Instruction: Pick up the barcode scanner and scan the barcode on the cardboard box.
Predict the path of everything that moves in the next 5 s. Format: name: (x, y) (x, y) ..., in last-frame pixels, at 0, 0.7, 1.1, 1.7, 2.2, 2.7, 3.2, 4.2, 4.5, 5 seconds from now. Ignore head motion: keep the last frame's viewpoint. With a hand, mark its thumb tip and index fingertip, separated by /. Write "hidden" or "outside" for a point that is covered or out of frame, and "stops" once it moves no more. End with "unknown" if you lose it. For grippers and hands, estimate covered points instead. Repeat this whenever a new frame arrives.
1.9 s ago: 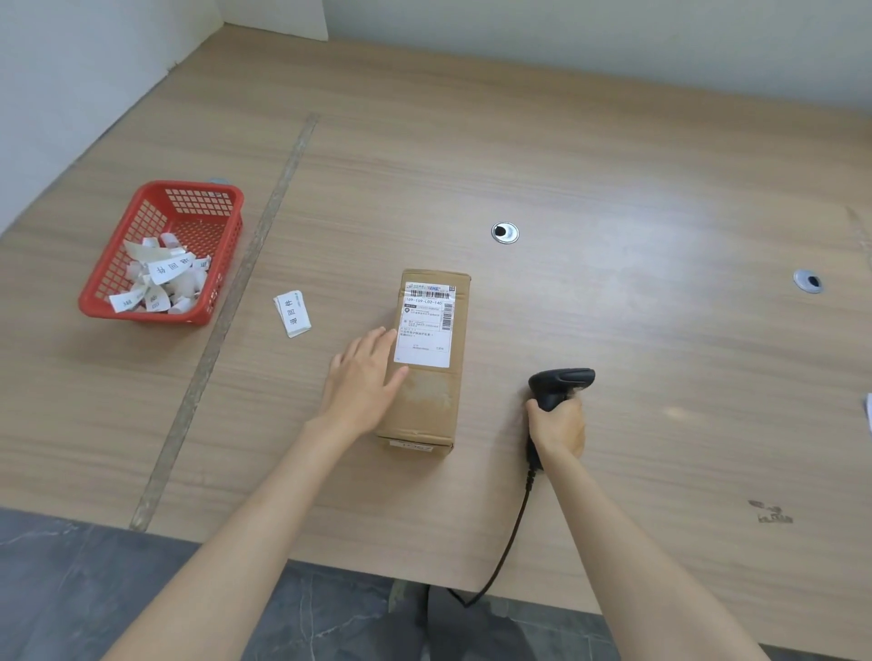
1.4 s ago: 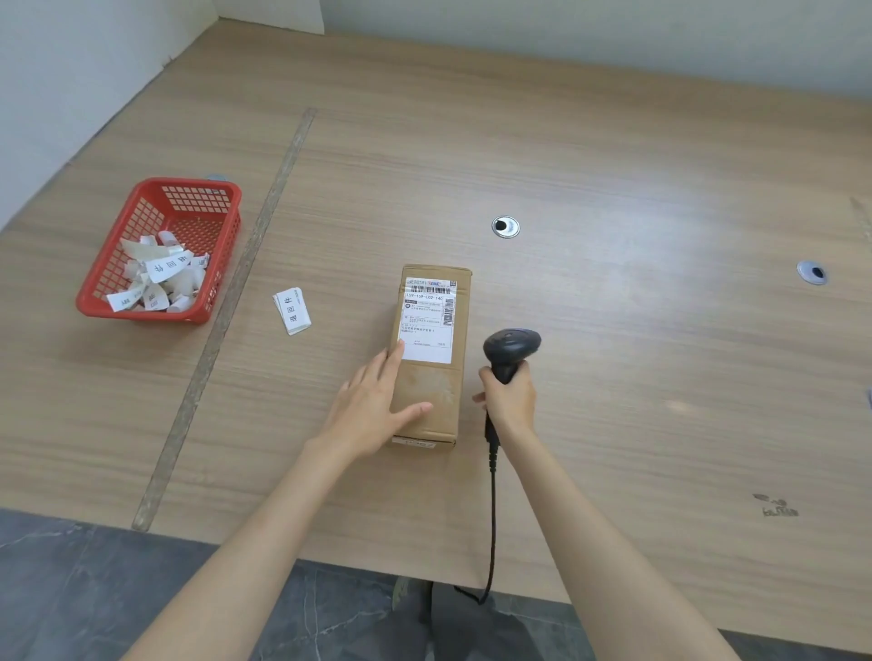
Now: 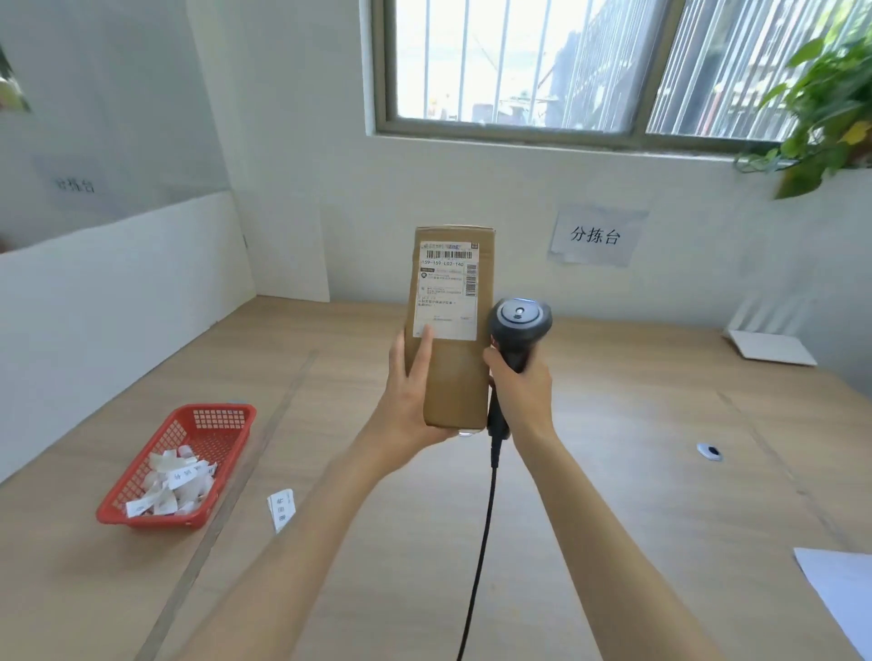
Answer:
cardboard box: (451, 328) (461, 237) (471, 213) (472, 204) (473, 210) (471, 205) (468, 208) (452, 266) (435, 336) (426, 463)
black barcode scanner: (511, 357) (546, 269) (567, 248) (548, 182) (512, 179) (499, 196) (498, 198) (509, 291) (500, 374) (474, 496)
left hand: (461, 428)/(424, 323) (481, 355)/(426, 232) (489, 340)/(432, 212) (496, 331)/(441, 202) (501, 330)/(448, 213) (502, 330)/(447, 207) (499, 335)/(443, 214) (473, 383)/(419, 272) (451, 440)/(405, 341) (442, 549)/(403, 456)
right hand: (486, 351)/(493, 336) (506, 260)/(514, 268) (533, 230)/(538, 255) (506, 175)/(522, 218) (471, 175)/(491, 217) (458, 188)/(481, 217) (458, 191)/(481, 227) (488, 265)/(505, 300) (485, 354)/(498, 374) (458, 487)/(465, 500)

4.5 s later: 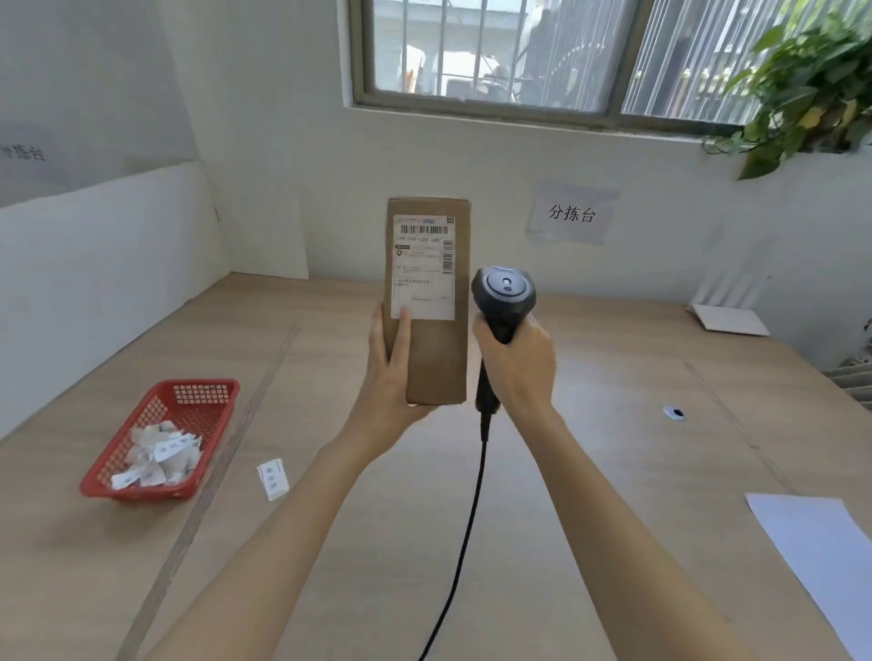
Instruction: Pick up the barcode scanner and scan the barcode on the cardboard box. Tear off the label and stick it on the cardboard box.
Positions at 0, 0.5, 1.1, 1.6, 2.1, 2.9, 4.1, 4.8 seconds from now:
cardboard box: (428, 301) (417, 427) (416, 498) stops
black barcode scanner: (499, 327) (470, 453) (464, 516) (512, 531) (512, 541) (512, 531) stops
left hand: (446, 399)/(401, 303) (435, 503)/(396, 419) (431, 573)/(401, 483) (428, 575)/(401, 485) (428, 577)/(402, 486) (427, 577)/(402, 483) (270, 481)/(267, 460) (274, 482)/(280, 473)
right hand: (479, 314)/(492, 333) (450, 445)/(457, 457) (446, 506)/(456, 523) (495, 521)/(518, 525) (494, 535)/(526, 533) (502, 517)/(515, 503) (317, 465)/(314, 459) (308, 461)/(304, 456)

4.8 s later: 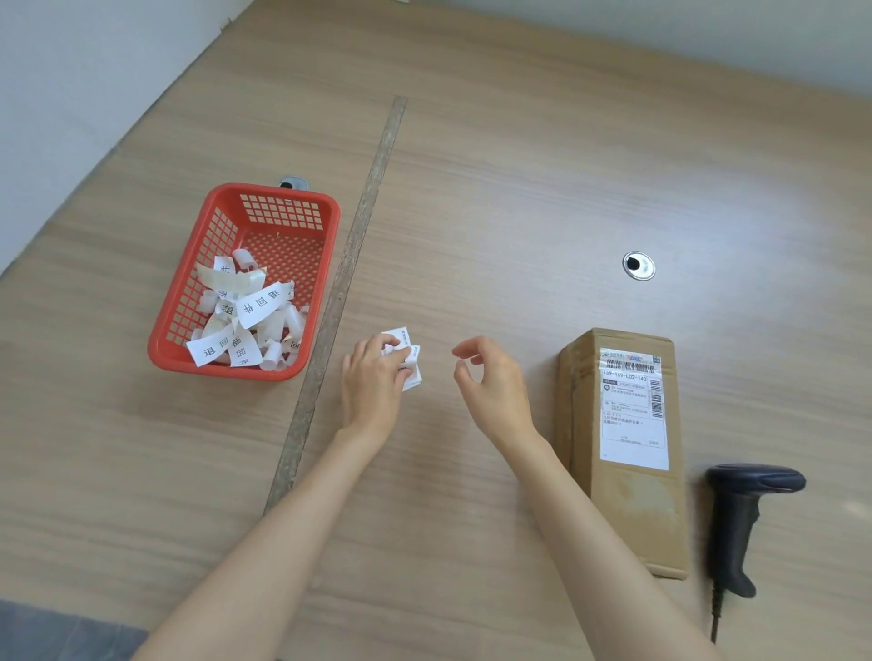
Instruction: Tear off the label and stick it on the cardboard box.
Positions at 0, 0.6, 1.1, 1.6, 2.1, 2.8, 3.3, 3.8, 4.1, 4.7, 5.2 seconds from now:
white sticker label: (395, 341) (501, 349) (564, 359) (734, 384) (870, 416) outside outside (740, 379) (502, 311) (350, 261) (385, 260)
white sticker label: (410, 356) (462, 421) (456, 435) stops
label backing paper: hidden hidden hidden hidden hidden hidden hidden (645, 370) (401, 323) (201, 335) (215, 313)
left hand: (405, 370)/(410, 356) (491, 366)/(500, 319) (560, 376)/(545, 344) (700, 384)/(708, 385) (826, 415)/(816, 404) (849, 413)/(824, 407) (851, 422)/(818, 414) (611, 388)/(618, 399) (357, 346)/(364, 350) (206, 337)/(208, 338) (246, 326)/(241, 330)
right hand: (463, 364)/(455, 353) (514, 355)/(527, 325) (552, 389)/(556, 359) (722, 380)/(710, 359) (863, 412)/(837, 385) outside/(865, 433) outside/(840, 430) (764, 354)/(732, 361) (546, 292)/(532, 307) (390, 249)/(383, 263) (422, 250)/(413, 262)

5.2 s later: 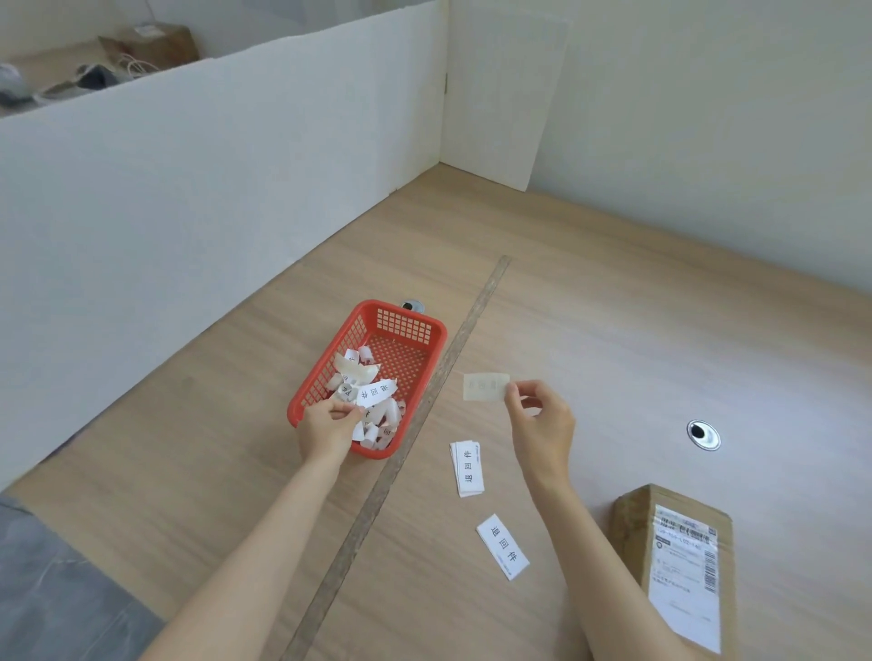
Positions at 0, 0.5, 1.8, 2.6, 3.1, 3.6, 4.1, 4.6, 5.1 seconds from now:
white sticker label: (486, 387) (575, 423) (744, 643) outside outside outside outside stops
left hand: (364, 409)/(360, 411) (562, 416)/(564, 417) (706, 620)/(696, 609) (652, 652)/(648, 660) (653, 646)/(643, 655) (647, 649)/(633, 652) (671, 643)/(615, 613) (642, 634)/(621, 636) (625, 628)/(619, 621)
right hand: (514, 385)/(505, 392) (593, 416)/(588, 424) (794, 660)/(776, 657) outside outside outside outside outside outside

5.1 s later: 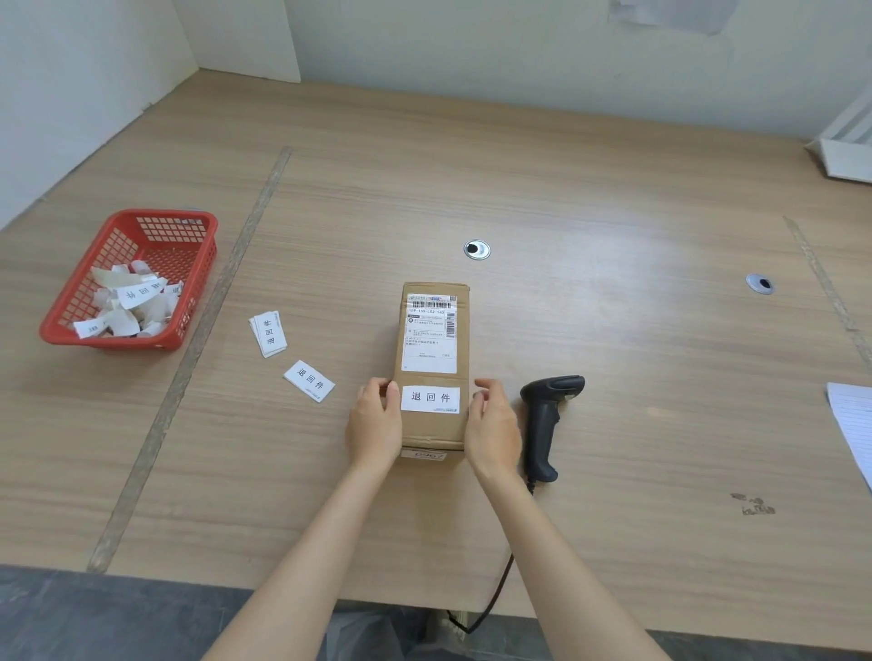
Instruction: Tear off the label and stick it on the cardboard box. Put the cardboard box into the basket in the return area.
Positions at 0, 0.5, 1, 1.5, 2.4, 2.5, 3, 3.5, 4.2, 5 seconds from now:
cardboard box: (432, 371) (432, 371) (433, 369) (436, 357) (483, 204) (493, 188) (529, 99) outside outside hidden
white sticker label: (431, 399) (431, 399) (430, 397) (434, 376) (482, 203) (493, 185) (533, 80) outside outside hidden
left hand: (389, 384)/(393, 386) (385, 442)/(412, 366) (433, 459)/(418, 368) (432, 437)/(423, 351) (470, 286)/(465, 172) (480, 271)/(473, 151) (513, 195)/(512, 49) (573, 30)/outside outside unknown
right hand: (485, 394)/(476, 386) (460, 436)/(452, 375) (438, 453)/(445, 376) (448, 432)/(449, 360) (499, 284)/(502, 182) (512, 270)/(514, 161) (548, 187)/(561, 50) (582, 39)/outside outside unknown

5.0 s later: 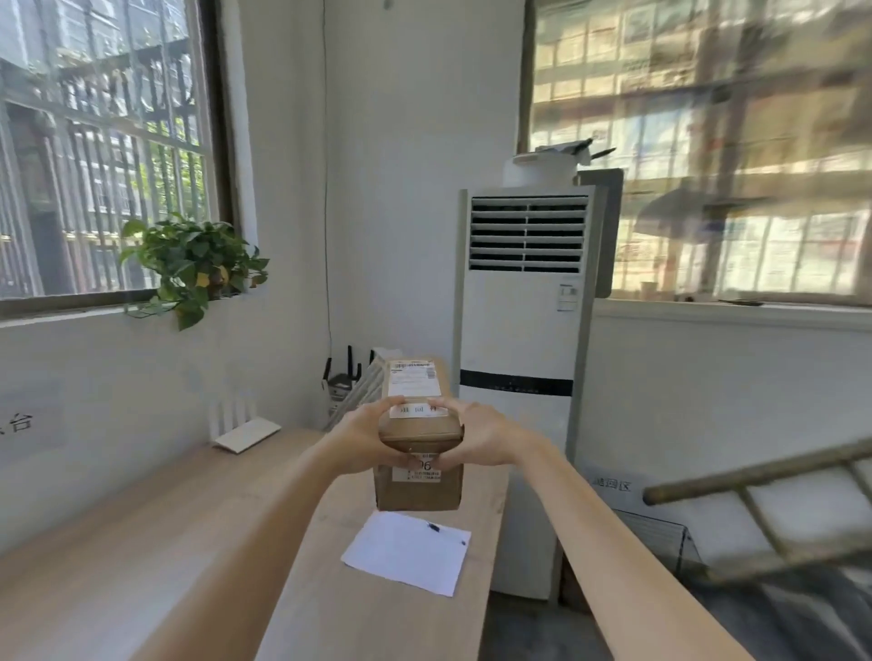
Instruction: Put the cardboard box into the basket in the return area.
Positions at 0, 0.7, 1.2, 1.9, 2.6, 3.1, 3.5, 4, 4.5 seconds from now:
cardboard box: (418, 432) (626, 408) (688, 398) (657, 371) (659, 360) (643, 387) (631, 433) (617, 489) (615, 522)
white sticker label: (417, 410) (627, 393) (688, 387) (658, 364) (660, 354) (644, 383) (631, 430) (618, 486) (615, 518)
left hand: (421, 464)/(409, 396) (629, 430)/(620, 386) (692, 418)/(676, 380) (659, 384)/(652, 360) (663, 371)/(653, 351) (646, 400)/(635, 379) (633, 447)/(624, 426) (619, 503)/(610, 480) (618, 535)/(608, 512)
right hand: (432, 464)/(427, 397) (638, 432)/(628, 385) (699, 416)/(690, 380) (663, 384)/(662, 361) (666, 371)/(662, 351) (649, 400)/(646, 381) (635, 447)/(633, 428) (622, 503)/(620, 483) (621, 535)/(617, 516)

